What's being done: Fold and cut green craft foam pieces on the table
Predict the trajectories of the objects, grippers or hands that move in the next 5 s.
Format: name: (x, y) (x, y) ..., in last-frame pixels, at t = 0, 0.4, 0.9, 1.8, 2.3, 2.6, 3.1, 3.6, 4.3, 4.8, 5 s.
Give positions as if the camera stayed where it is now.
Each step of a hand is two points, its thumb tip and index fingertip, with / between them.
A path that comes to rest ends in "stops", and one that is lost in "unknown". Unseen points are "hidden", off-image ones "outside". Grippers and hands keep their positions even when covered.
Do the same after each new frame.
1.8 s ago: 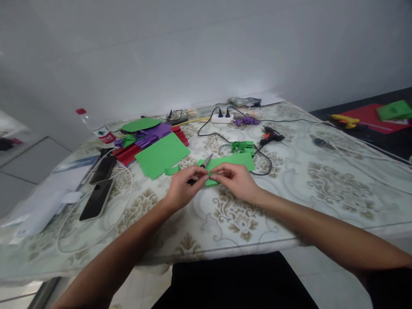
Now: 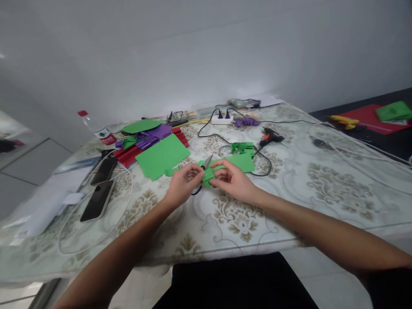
left hand: (207, 173)/(203, 174) (209, 180)/(207, 180) (210, 181)/(203, 174) (210, 180)/(207, 179) (209, 178)/(206, 174) (208, 177)/(207, 176) (206, 178)/(208, 177) (205, 179)/(208, 180) (210, 180)/(208, 178) (203, 182)/(209, 179) (205, 187)/(211, 179)
right hand: (211, 182)/(211, 169) (212, 181)/(209, 177) (212, 180)/(214, 170) (210, 180)/(213, 176) (210, 179)/(211, 176) (213, 177)/(210, 175) (215, 173)/(211, 174) (211, 179)/(212, 176) (210, 178)/(210, 177) (214, 177)/(212, 176) (216, 176)/(212, 175)

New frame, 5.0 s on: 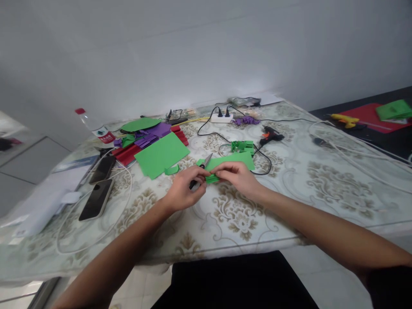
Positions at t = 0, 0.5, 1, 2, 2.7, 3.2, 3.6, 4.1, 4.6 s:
left hand: (204, 185)/(211, 177) (207, 180)/(208, 176) (208, 179)/(208, 172) (207, 180)/(208, 180) (208, 183)/(209, 182) (206, 180)/(206, 179) (205, 181)/(206, 183) stops
right hand: (215, 174)/(212, 174) (211, 181)/(209, 172) (211, 177)/(211, 171) (210, 182)/(209, 185) (207, 186)/(212, 192) (207, 183)/(210, 188) (206, 184)/(209, 191) stops

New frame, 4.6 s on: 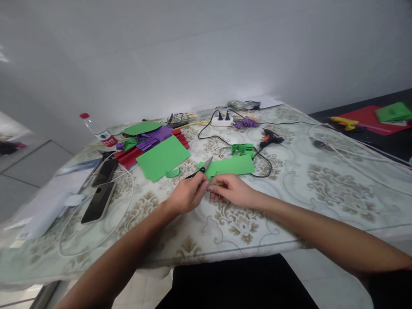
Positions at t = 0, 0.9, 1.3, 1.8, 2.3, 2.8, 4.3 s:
left hand: (206, 184)/(206, 186) (207, 183)/(208, 184) (206, 181)/(206, 182) (211, 188)/(209, 182) (209, 184)/(209, 178) (207, 183)/(207, 180) (211, 188)/(211, 178)
right hand: (206, 188)/(212, 194) (207, 187)/(213, 193) (207, 182)/(213, 190) (209, 178)/(216, 189) (211, 175)/(211, 177) (210, 180)/(212, 179) (213, 183)/(207, 176)

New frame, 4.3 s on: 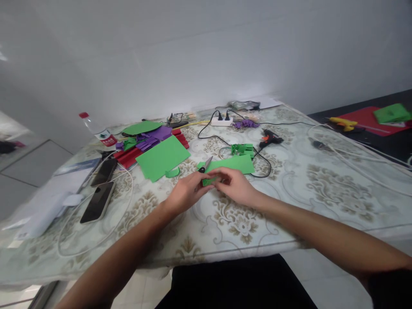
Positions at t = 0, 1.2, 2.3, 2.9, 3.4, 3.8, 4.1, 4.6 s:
left hand: (211, 188)/(211, 178) (209, 183)/(207, 175) (210, 184)/(207, 183) (207, 174)/(205, 182) (208, 178)/(205, 183) (209, 182)/(207, 186) stops
right hand: (213, 183)/(207, 176) (211, 184)/(207, 175) (211, 185)/(216, 189) (208, 183)/(212, 188) (208, 182)/(212, 188) (208, 186)/(216, 192) (210, 185)/(215, 187) (209, 182)/(210, 179)

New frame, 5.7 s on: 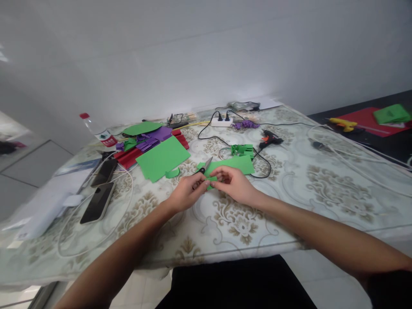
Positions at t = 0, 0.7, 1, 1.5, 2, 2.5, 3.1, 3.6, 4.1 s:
small pleated green foam strip: (211, 180) (210, 182) (207, 183) (215, 166) (244, 142) hidden hidden hidden hidden
long green foam rectangle: (231, 163) (231, 163) (231, 163) (231, 163) (231, 163) (225, 168) (226, 168) (225, 174) (240, 163)
left hand: (209, 183)/(206, 189) (207, 180)/(205, 187) (205, 179)/(204, 183) (205, 178)/(205, 177) (208, 188)/(209, 188) stops
right hand: (211, 183)/(211, 178) (208, 184)/(211, 180) (207, 182)/(213, 182) (217, 164)/(221, 166) (244, 140)/(247, 137) (226, 164)/(223, 160) (223, 169)/(222, 163) (228, 164)/(223, 163) (244, 155)/(236, 154)

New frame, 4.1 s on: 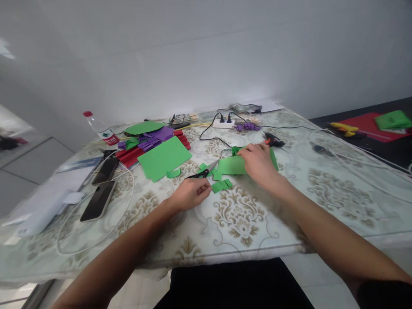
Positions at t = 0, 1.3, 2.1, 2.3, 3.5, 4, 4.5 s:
long green foam rectangle: (242, 164) (209, 186) (213, 184) (213, 189) stops
left hand: (210, 189)/(210, 192) (207, 180)/(207, 185) (201, 171)/(204, 185) (207, 175)/(204, 186) (208, 176)/(218, 192) (212, 181)/(222, 199) (213, 183)/(222, 200)
right hand: (246, 157)/(237, 155) (209, 186)/(211, 185) (211, 178)/(212, 184) (210, 182)/(212, 186) (210, 187)/(211, 185) (209, 187)/(211, 190) (210, 187)/(217, 194)

